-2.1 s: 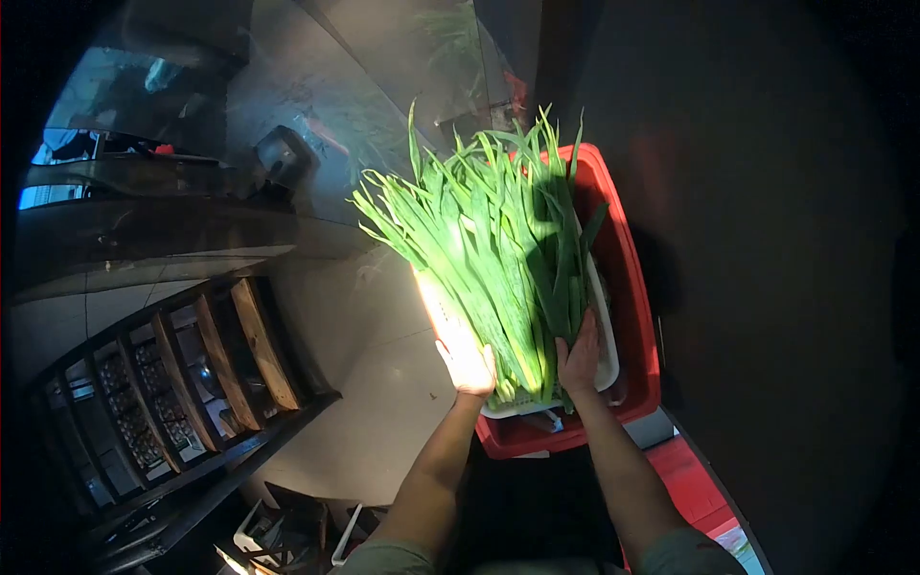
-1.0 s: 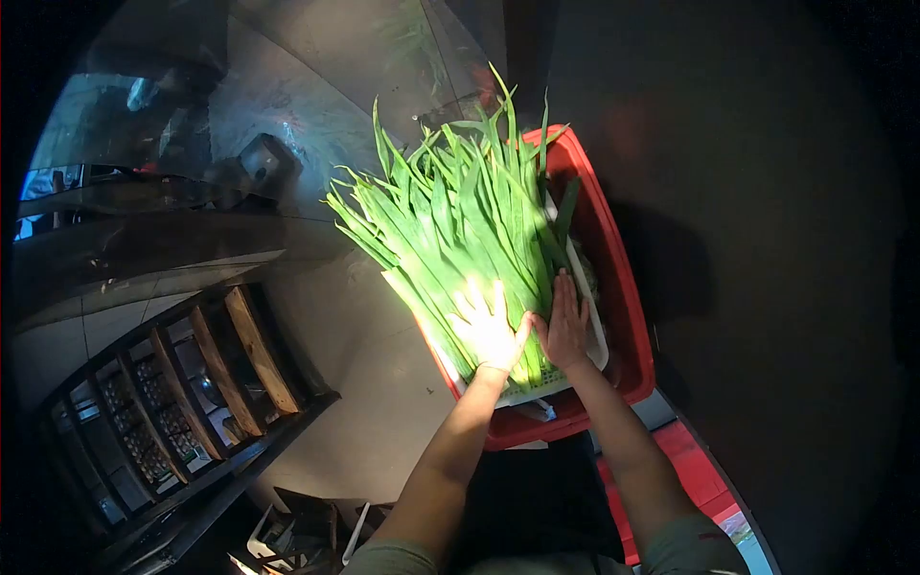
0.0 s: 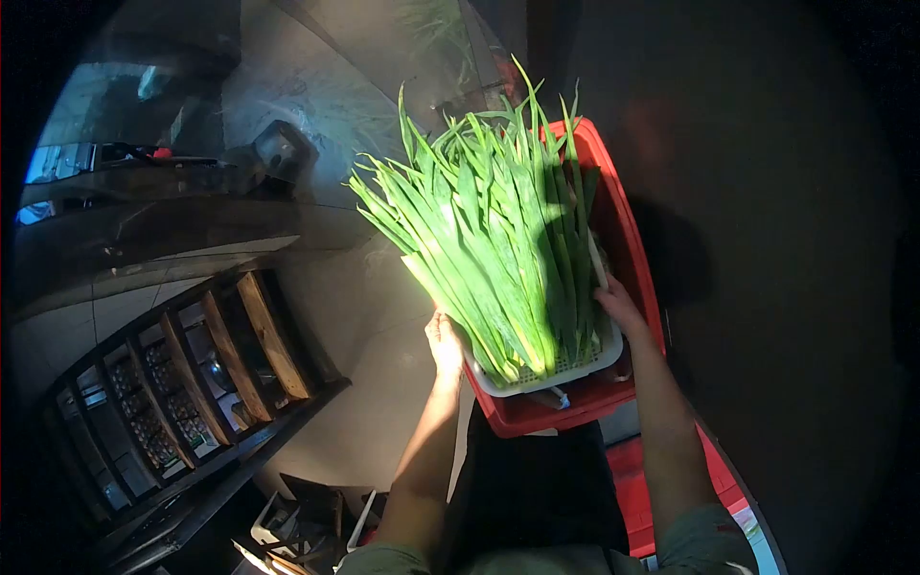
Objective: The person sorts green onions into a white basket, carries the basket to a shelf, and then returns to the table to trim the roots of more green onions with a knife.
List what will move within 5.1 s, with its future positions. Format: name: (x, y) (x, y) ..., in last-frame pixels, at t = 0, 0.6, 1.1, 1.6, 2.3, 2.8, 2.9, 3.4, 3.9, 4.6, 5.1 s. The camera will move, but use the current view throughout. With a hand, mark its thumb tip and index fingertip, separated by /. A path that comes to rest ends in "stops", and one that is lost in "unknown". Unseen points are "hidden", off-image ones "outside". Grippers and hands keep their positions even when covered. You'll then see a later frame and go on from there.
white plastic basket: (517, 299) (520, 295) (533, 315) (610, 445) (695, 464) (770, 412) (783, 398) (836, 328) (862, 275) (857, 262) (869, 239)
bunch of green onions: (492, 244) (495, 242) (536, 264) (639, 405) (728, 448) (795, 401) (806, 388) (848, 311) (868, 261) (861, 256) (873, 241)
left hand: (442, 316)/(442, 308) (447, 314)/(460, 309) (472, 330)/(482, 332) (565, 402)/(571, 404) (702, 398)/(707, 408) (786, 341)/(784, 350) (800, 330)/(799, 340) (835, 277)/(837, 284) (855, 230)/(858, 237) (856, 215)/(858, 221) (867, 204)/(868, 209)
right hand: (596, 288)/(591, 267) (610, 306)/(601, 287) (606, 364)/(610, 337) (640, 495)/(651, 476) (675, 514)/(684, 501) (746, 470)/(751, 459) (756, 453)/(760, 443) (823, 381)/(824, 372) (858, 327)/(855, 321) (854, 302)/(851, 298) (868, 275)/(865, 274)

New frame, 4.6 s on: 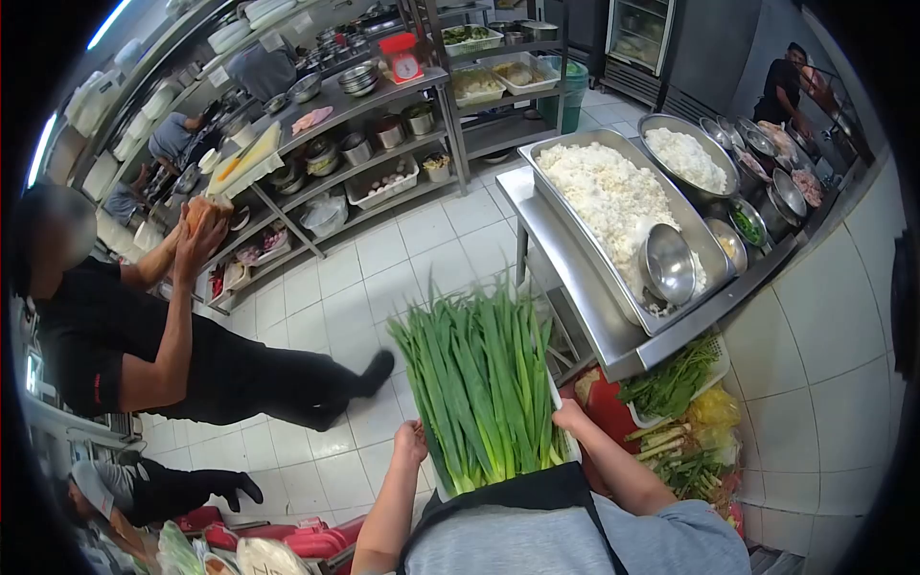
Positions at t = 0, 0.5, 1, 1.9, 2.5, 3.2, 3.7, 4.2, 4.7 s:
white plastic basket: (489, 410) (445, 336) (418, 267) (419, 283) (484, 315) (529, 303) (528, 299) (545, 302) (559, 279)
bunch of green onions: (479, 381) (447, 308) (422, 243) (436, 270) (506, 312) (545, 304) (542, 299) (555, 301) (570, 282)
left hand: (415, 423)/(423, 421) (389, 333)/(396, 333) (368, 258)/(367, 258) (391, 247)/(394, 253) (476, 261)/(479, 270) (485, 272)/(492, 281) (480, 284)/(491, 279) (503, 297)/(515, 290) (530, 252)/(539, 243)
right hand: (554, 414)/(548, 407) (507, 367)/(507, 359) (468, 296)/(471, 290) (418, 335)/(426, 336) (471, 367)/(484, 365) (506, 330)/(521, 335) (507, 328)/(522, 334) (543, 330)/(548, 336) (551, 331)/(562, 339)

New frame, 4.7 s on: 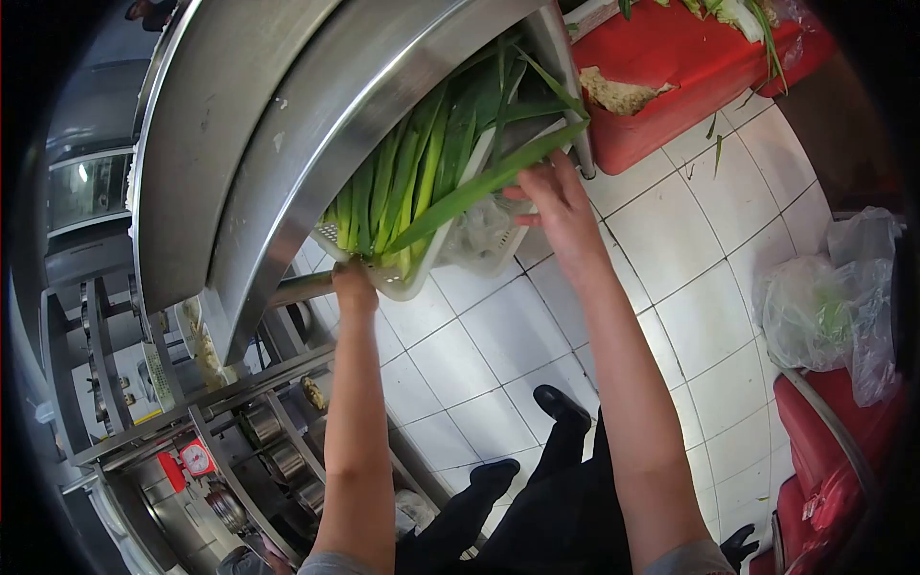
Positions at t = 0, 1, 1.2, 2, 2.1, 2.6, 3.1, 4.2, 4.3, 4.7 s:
white plastic basket: (410, 194) (430, 169) (437, 169) hidden hidden hidden hidden hidden hidden hidden
bunch of green onions: (410, 172) (427, 147) (446, 148) hidden hidden hidden hidden hidden hidden hidden
left hand: (368, 262)/(350, 248) (380, 238)/(344, 198) (399, 249)/(345, 206) (499, 167)/(469, 136) (529, 159)/(491, 131) (775, 89)/(767, 55) outside unknown
right hand: (521, 176)/(533, 149) (437, 155)/(445, 139) (480, 182)/(476, 158) (699, 389)/(696, 379) (723, 401)/(719, 390) (852, 326)/(848, 315) unknown

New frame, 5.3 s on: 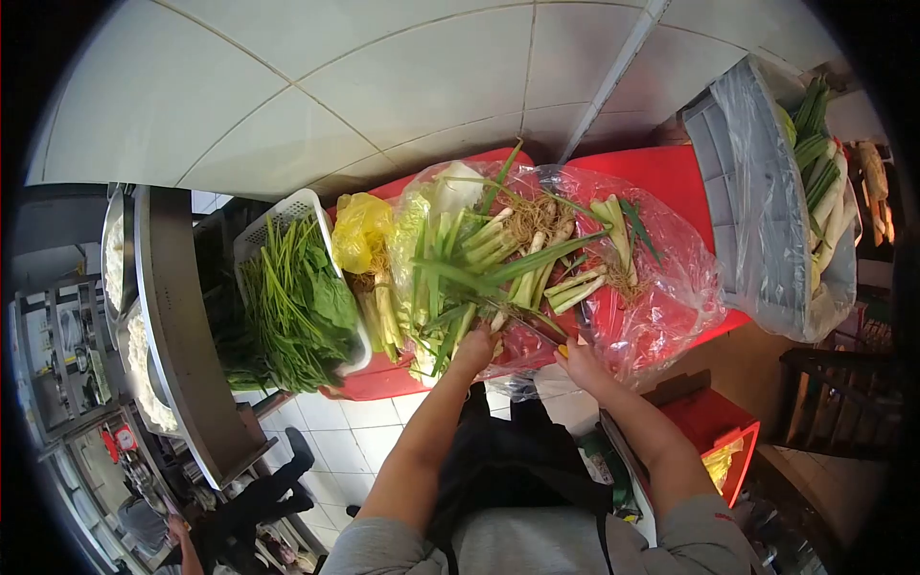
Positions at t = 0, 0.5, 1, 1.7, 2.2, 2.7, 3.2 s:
green onion stalk: (507, 305) (520, 325) (579, 346) (544, 330) (557, 386) (565, 363) (636, 356)
yellow plastic bag: (361, 231) (361, 231) (360, 231) (371, 268) (426, 304) (454, 307) (462, 299)
left hand: (501, 335)/(489, 330) (514, 367)/(490, 326) (411, 263)/(389, 241) (296, 318)/(269, 280) (475, 335)/(455, 311) (426, 321)/(430, 306) (296, 329)/(312, 314)
right hand: (557, 353)/(569, 347) (537, 339)/(550, 313) (570, 270)/(567, 281) (516, 257)/(515, 246) (549, 306)/(542, 279) (520, 303)/(523, 282) (609, 251)/(603, 249)

